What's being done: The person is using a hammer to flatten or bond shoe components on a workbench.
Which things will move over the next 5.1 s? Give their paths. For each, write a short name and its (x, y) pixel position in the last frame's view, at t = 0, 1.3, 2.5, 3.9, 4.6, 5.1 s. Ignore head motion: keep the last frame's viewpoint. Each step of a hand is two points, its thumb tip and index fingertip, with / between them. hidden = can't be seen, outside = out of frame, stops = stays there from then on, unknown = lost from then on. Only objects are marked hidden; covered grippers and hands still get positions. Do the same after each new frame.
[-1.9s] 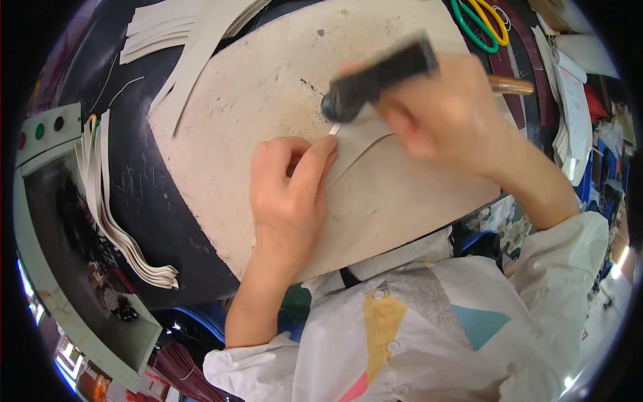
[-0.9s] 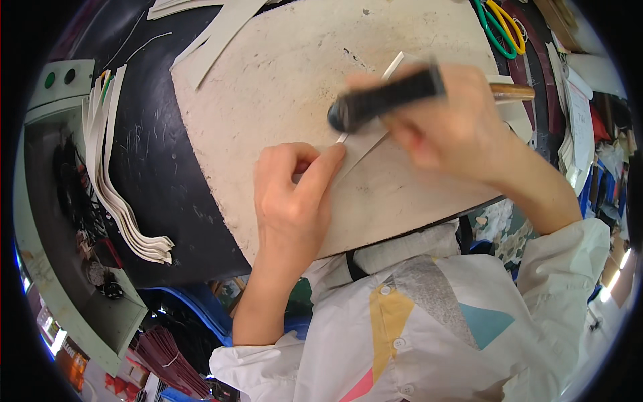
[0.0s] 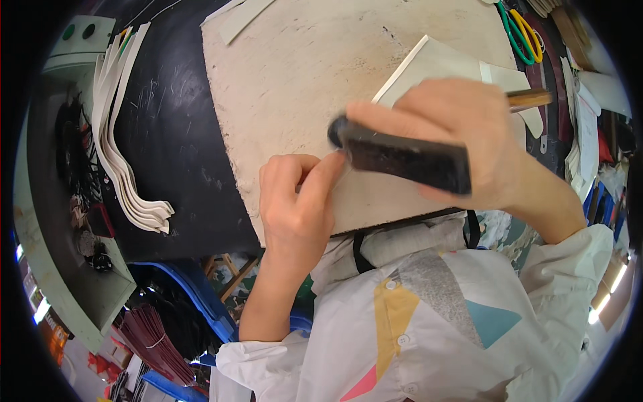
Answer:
hammer with black head and wooden handle: (402, 156) (338, 148) (507, 66) (489, 67) (510, 25) (493, 52)
cream curved leather shoe piece: (437, 62) (425, 63) hidden (311, 128) (329, 88) (326, 108)
left hand: (327, 172)/(334, 157) (314, 224)/(308, 201) unknown
right hand: (408, 158)/(356, 113) (356, 174)/(301, 145) (494, 75)/(490, 46) (495, 76)/(470, 34) (500, 36)/(496, 18) (491, 55)/(479, 25)

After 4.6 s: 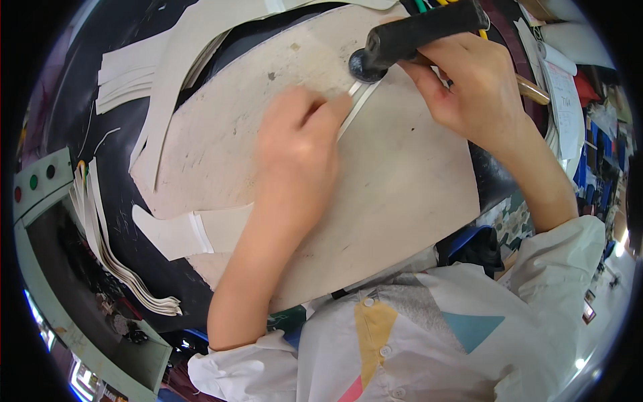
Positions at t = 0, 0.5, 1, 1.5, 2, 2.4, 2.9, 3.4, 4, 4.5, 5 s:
hammer with black head and wooden handle: (417, 36) (395, 96) (376, 132) (367, 127) (356, 163) (347, 207) (331, 223) (341, 205) (400, 120) (355, 175) (334, 220)
cream curved leather shoe piece: (231, 227) (235, 244) (246, 261) (247, 263) (251, 279) (319, 266) (323, 265) (318, 268) (356, 184) (344, 198) (330, 231)
left hand: (328, 123)/(343, 101) (320, 160)/(326, 132) (316, 179)/(314, 155) (310, 198)/(310, 175) (306, 229)/(304, 205) (304, 237)/(300, 223) (301, 253)/(300, 243) (289, 272)/(298, 247) (302, 213)/(325, 183) (292, 220)/(300, 207) (296, 230)/(291, 222)
right hand: (408, 57)/(391, 38) (398, 94)/(362, 72) (396, 120)/(348, 102) (390, 137)/(330, 114) (379, 171)/(320, 148) (368, 209)/(307, 195) (360, 222)/(301, 213) (367, 207)/(309, 202) (404, 140)/(357, 120) (374, 179)/(322, 161) (356, 212)/(299, 201)

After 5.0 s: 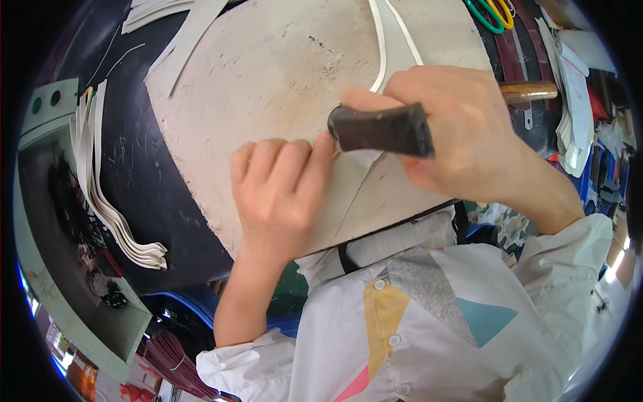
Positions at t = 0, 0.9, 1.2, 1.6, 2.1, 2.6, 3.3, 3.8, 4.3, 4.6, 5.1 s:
hammer with black head and wooden handle: (382, 130) (420, 56) (391, 119) (381, 136) (356, 181) (337, 198) (308, 196) (303, 197) (311, 223) (290, 218) (306, 237)
cream curved leather shoe piece: (364, 161) (382, 105) (407, 57) (349, 175) (391, 59) (385, 72) (372, 86) (368, 77) (360, 69) (361, 76) (362, 62)
left hand: (324, 159)/(323, 142) (325, 157)/(332, 133) (317, 169)/(328, 144) (301, 204)/(311, 170) (281, 222)/(288, 196) (268, 227)/(274, 205) (275, 215)/(263, 206) (282, 218)/(270, 219) (285, 219)/(270, 215) (287, 220)/(272, 219) (289, 222)/(276, 222)
right hand: (403, 130)/(350, 97) (404, 86)/(359, 58) (409, 110)/(359, 89) (386, 129)/(329, 95) (359, 173)/(296, 145) (348, 195)/(283, 171) (340, 191)/(264, 184) (329, 196)/(258, 183) (302, 216)/(247, 196) (299, 215)/(247, 196) (294, 220)/(235, 205)

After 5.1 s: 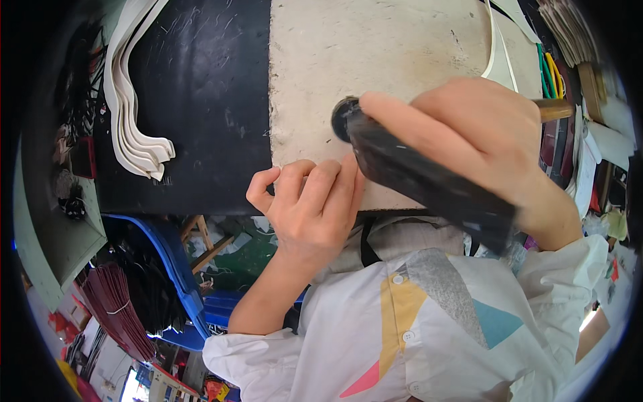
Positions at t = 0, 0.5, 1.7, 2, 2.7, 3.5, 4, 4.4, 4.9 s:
hammer with black head and wooden handle: (422, 176) (491, 122) (455, 117) (444, 103) (436, 115) (443, 111) (440, 128) (444, 123) (457, 149)
cream curved leather shoe piece: (500, 72) (454, 169) (454, 176) (459, 175) (457, 179) (459, 180) (458, 184) (459, 183) (454, 188)
left hand: (353, 172)/(347, 164) (375, 104)/(381, 103) (379, 125)/(379, 110) (381, 122)/(372, 107) (378, 124)/(371, 116) (385, 137)/(381, 129) (381, 136)/(376, 125) (387, 140)/(383, 130) (391, 148)/(384, 134)
right hand: (397, 160)/(370, 108) (481, 131)/(469, 89) (464, 128)/(429, 72) (454, 129)/(419, 73) (452, 127)/(419, 83) (451, 131)/(417, 78) (444, 135)/(421, 79) (446, 135)/(425, 76) (446, 139)/(420, 81)

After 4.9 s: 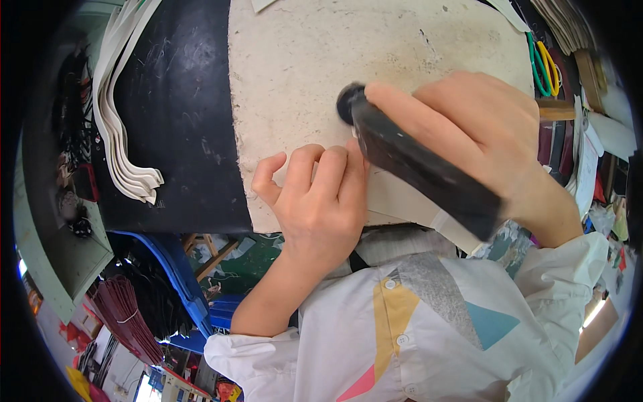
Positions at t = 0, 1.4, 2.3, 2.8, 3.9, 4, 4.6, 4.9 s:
hammer with black head and wooden handle: (422, 166) (449, 62) (406, 69) (450, 58) (474, 62) (475, 61) (585, 121) (542, 105)
cream curved leather shoe piece: (417, 209) (398, 188) (404, 190) (385, 163) (104, 92) stops
cream curved leather shoe piece: (263, 4) (263, 4) (263, 4) (263, 4) outside outside (425, 70) (405, 67)
left hand: (361, 164)/(351, 150) (349, 131)/(366, 98) (358, 187)/(359, 153) (389, 230)/(418, 212) outside outside (367, 36)/(371, 11) (486, 117)/(489, 109)
right hand: (414, 154)/(373, 98) (450, 66)/(403, 24) (421, 102)/(366, 60) (441, 70)/(422, 33) (465, 73)/(470, 42) (468, 79)/(473, 46) (570, 121)/(575, 119) (541, 120)/(549, 114)

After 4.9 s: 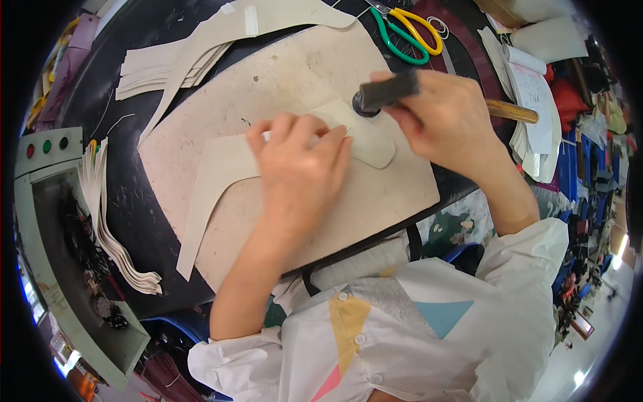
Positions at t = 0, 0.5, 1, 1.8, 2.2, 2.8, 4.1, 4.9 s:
hammer with black head and wooden handle: (387, 92) (386, 107) (398, 110) (418, 95) (332, 87) (326, 106) (290, 131) (271, 145)
cream curved leather shoe piece: (241, 159) (252, 154) (304, 134) (306, 157) (329, 146) (324, 150) (291, 167) (279, 183)
left hand: (333, 146)/(333, 138) (338, 136)/(337, 135) (305, 132)/(303, 122) (254, 152)/(246, 135) (287, 139)/(287, 119) (276, 160)/(287, 135) (266, 185)/(265, 173) (253, 213)/(252, 202)
right hand: (396, 108)/(397, 96) (406, 120)/(397, 101) (414, 134)/(407, 118) (400, 108)/(388, 78) (347, 106)/(323, 92) (339, 101)/(301, 83) (315, 142)/(263, 122) (296, 163)/(248, 150)

